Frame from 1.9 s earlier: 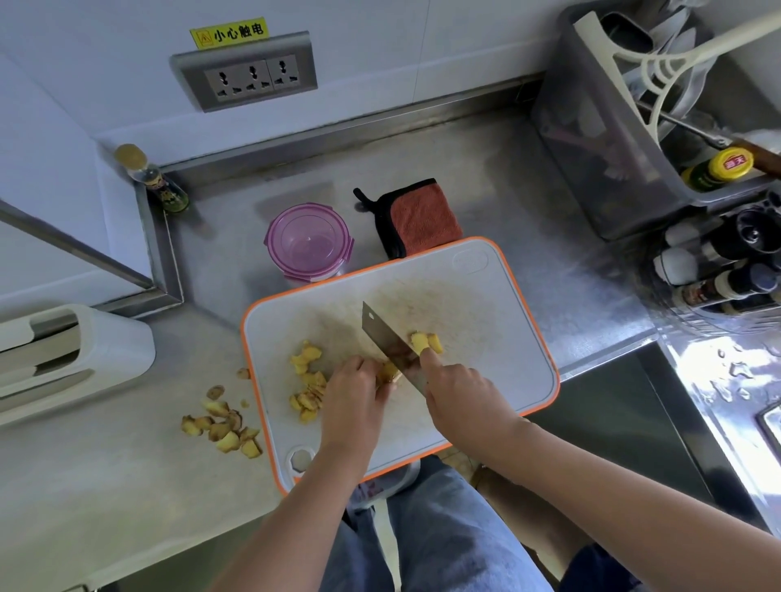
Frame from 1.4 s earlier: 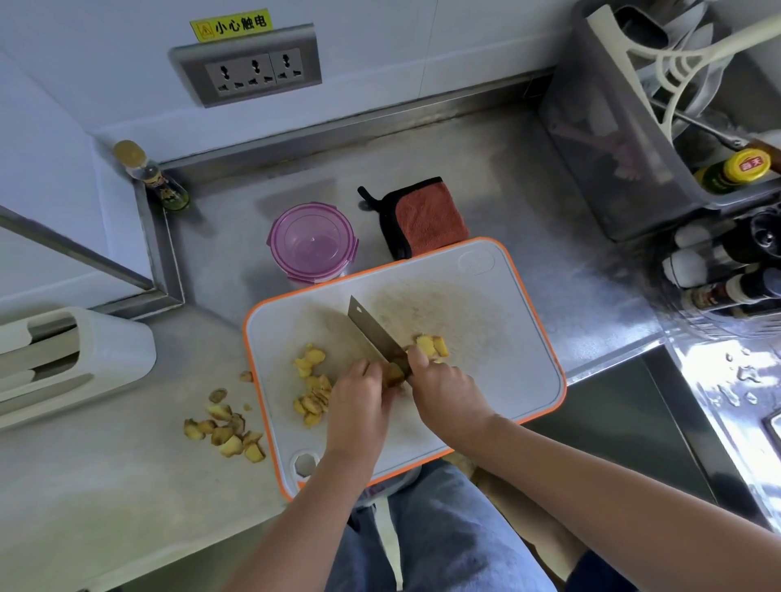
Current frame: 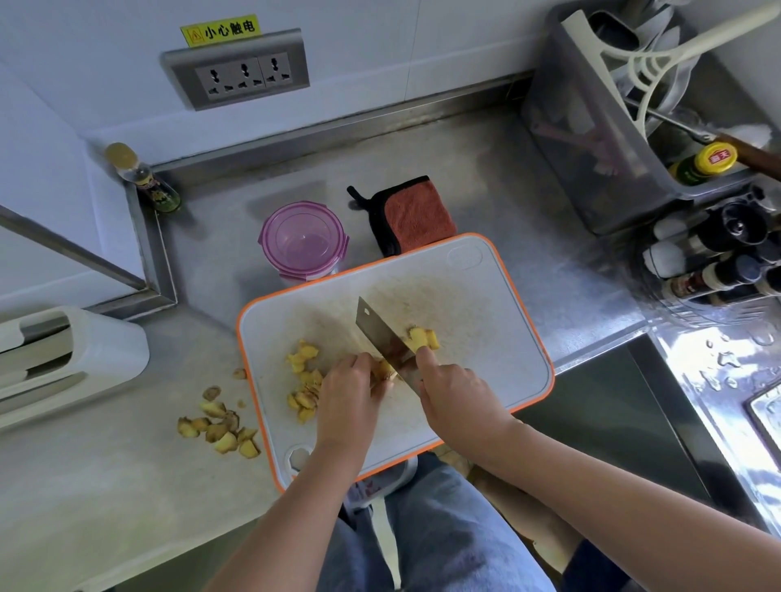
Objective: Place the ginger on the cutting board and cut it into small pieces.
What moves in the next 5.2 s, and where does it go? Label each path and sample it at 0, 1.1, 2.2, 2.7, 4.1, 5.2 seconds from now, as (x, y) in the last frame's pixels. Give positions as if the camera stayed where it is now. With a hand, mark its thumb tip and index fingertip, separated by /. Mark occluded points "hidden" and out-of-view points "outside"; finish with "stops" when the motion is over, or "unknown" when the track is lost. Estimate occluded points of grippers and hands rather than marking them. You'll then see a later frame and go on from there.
steel cleaver with black handle: (386, 338) (389, 318) (382, 342) (381, 336) (381, 316) (369, 338)
left hand: (390, 380)/(378, 372) (388, 384)/(374, 370) (386, 380)/(376, 375) (385, 387)/(376, 375) (386, 395)/(372, 380) (381, 384)/(373, 379)
right hand: (427, 380)/(418, 363) (413, 359)/(417, 343) (429, 376)/(416, 361) (414, 376)/(412, 363) (409, 359)/(415, 348) (407, 376)/(402, 361)

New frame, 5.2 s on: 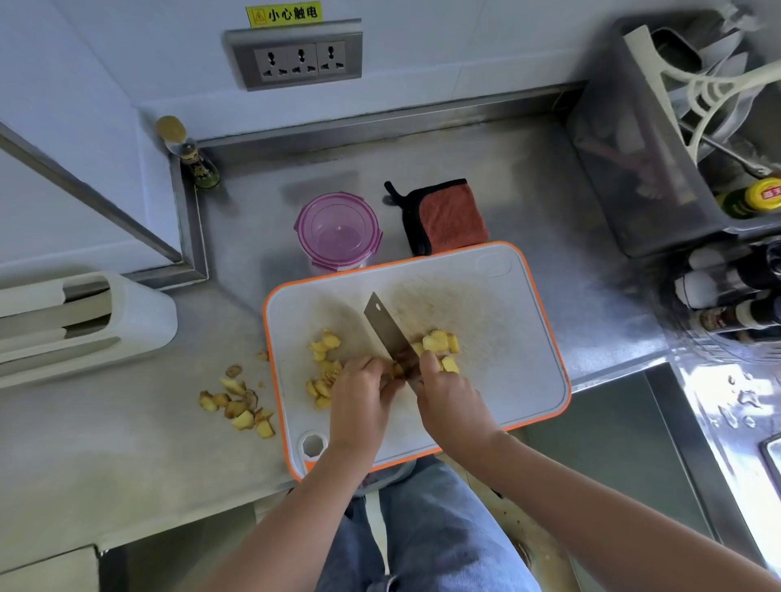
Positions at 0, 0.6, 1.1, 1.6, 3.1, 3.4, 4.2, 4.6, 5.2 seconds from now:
right hand: (426, 378)/(422, 362) (416, 371)/(420, 361) (423, 379)/(431, 372) (437, 393)/(429, 377) (431, 397)/(427, 381) (428, 396)/(429, 379) (435, 392)/(432, 384) (438, 394)/(433, 382) (427, 380)/(420, 366)

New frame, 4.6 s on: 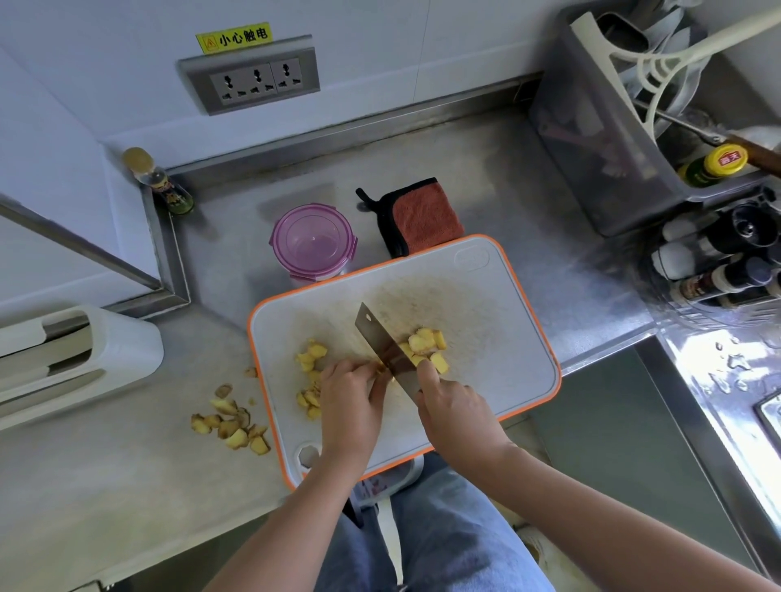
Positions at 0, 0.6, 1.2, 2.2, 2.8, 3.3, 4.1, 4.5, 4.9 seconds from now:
steel cleaver with black handle: (386, 347) (372, 334) (377, 331) (396, 344) (379, 349) (379, 341) (375, 338) (376, 342) (377, 344)
left hand: (383, 371)/(381, 370) (383, 371)/(384, 384) (394, 387)/(381, 374) (387, 389)/(387, 374) (379, 369)/(384, 390) (376, 372)/(379, 377) stops
right hand: (427, 390)/(421, 379) (416, 378)/(407, 365) (407, 368)/(409, 357) (423, 386)/(428, 374) (409, 390)/(410, 377) (402, 381)/(408, 370) (402, 380)/(400, 370) (408, 386)/(403, 371) (411, 389)/(406, 374)

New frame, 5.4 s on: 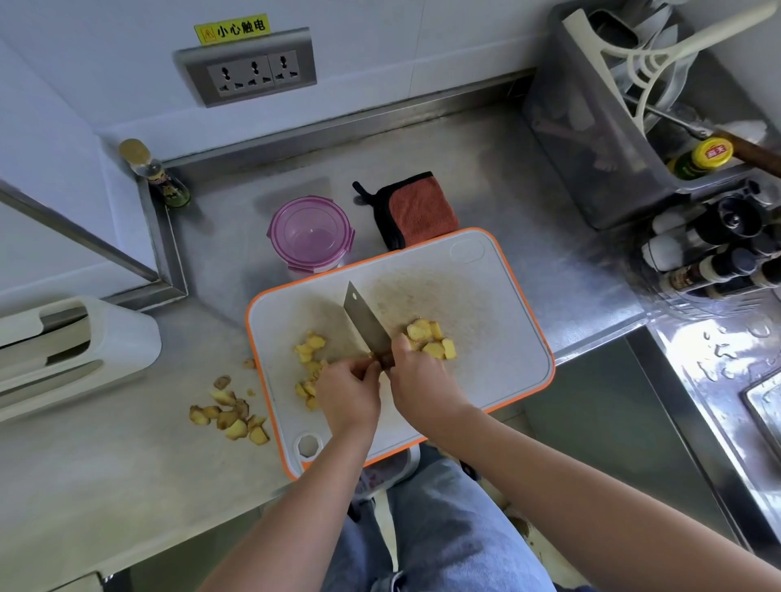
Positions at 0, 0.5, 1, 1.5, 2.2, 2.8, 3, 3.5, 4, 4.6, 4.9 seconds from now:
steel cleaver with black handle: (369, 323) (363, 322) (376, 342) (374, 337) (375, 347) (391, 352) (392, 350) (395, 361) stops
left hand: (375, 361)/(384, 370) (373, 363)/(382, 369) (373, 363)/(382, 370) (372, 362)/(380, 370) (348, 338)/(349, 347) (392, 303)/(380, 315) (395, 300)/(385, 311) (401, 306)/(388, 313) (402, 308)/(388, 312) (401, 307)/(387, 310) (405, 302)/(391, 304)
right hand: (398, 367)/(396, 357) (394, 365)/(391, 354) (418, 391)/(407, 370) (414, 385)/(403, 365) (431, 376)/(413, 360) (439, 384)/(406, 359) (440, 384)/(409, 362) (439, 388)/(407, 360) (438, 385)/(413, 365) stops

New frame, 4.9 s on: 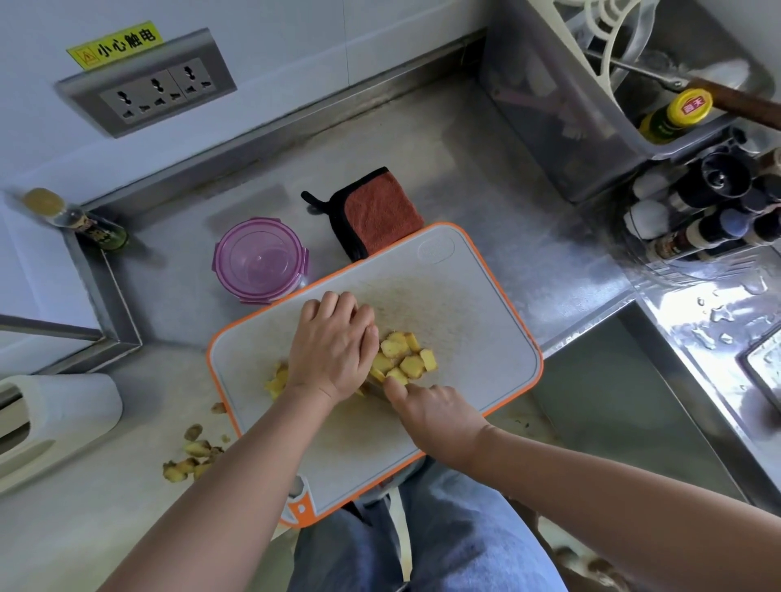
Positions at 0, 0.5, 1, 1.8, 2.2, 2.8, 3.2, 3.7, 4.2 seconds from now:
steel cleaver with black handle: (372, 386) (352, 376) (359, 373) (347, 368) (347, 349) (345, 370) (417, 302) (355, 354) (333, 366)
pile of ginger slices: (403, 356) (403, 356) (403, 356) (403, 356) (403, 356) (403, 356) (403, 356) (356, 397) (338, 406)
left hand: (372, 323)/(359, 323) (361, 393)/(353, 405) (356, 390)/(363, 409) (358, 382)/(353, 412) (355, 388)/(350, 416) (356, 384)/(356, 404) (349, 383)/(347, 388) (308, 419)/(285, 399) (307, 432)/(280, 409)
right hand: (418, 398)/(392, 383) (410, 400)/(389, 378) (396, 397)/(399, 384) (403, 396)/(387, 383) (383, 382)/(384, 365) (382, 398)/(384, 386) (457, 345)/(451, 330) (385, 418)/(384, 396) (373, 415)/(372, 399)

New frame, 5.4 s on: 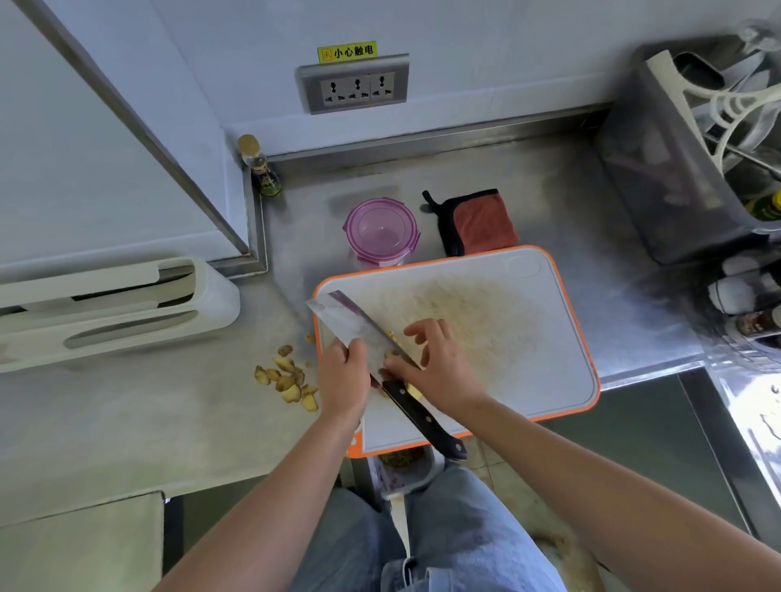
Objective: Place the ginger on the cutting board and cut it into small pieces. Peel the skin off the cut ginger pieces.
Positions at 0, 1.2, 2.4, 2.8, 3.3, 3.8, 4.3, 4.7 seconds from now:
steel cleaver with black handle: (361, 332) (493, 296) (486, 300) stops
round ginger slice: hidden (421, 386) (421, 386) (422, 390) (418, 315) (364, 299) stops
left hand: (355, 342)/(356, 363) (374, 347)/(377, 336) (396, 373)/(399, 350) (391, 376)/(395, 355) (356, 346)/(359, 339) (350, 328)/(348, 312) (380, 344)/(374, 330) (389, 346)/(392, 334)
right hand: (389, 356)/(406, 333) (509, 346)/(511, 328) (431, 373)/(432, 363) (426, 392)/(433, 386) (419, 318)/(427, 312) (383, 297)/(381, 289) (405, 370)/(414, 356) (420, 355)/(425, 350)

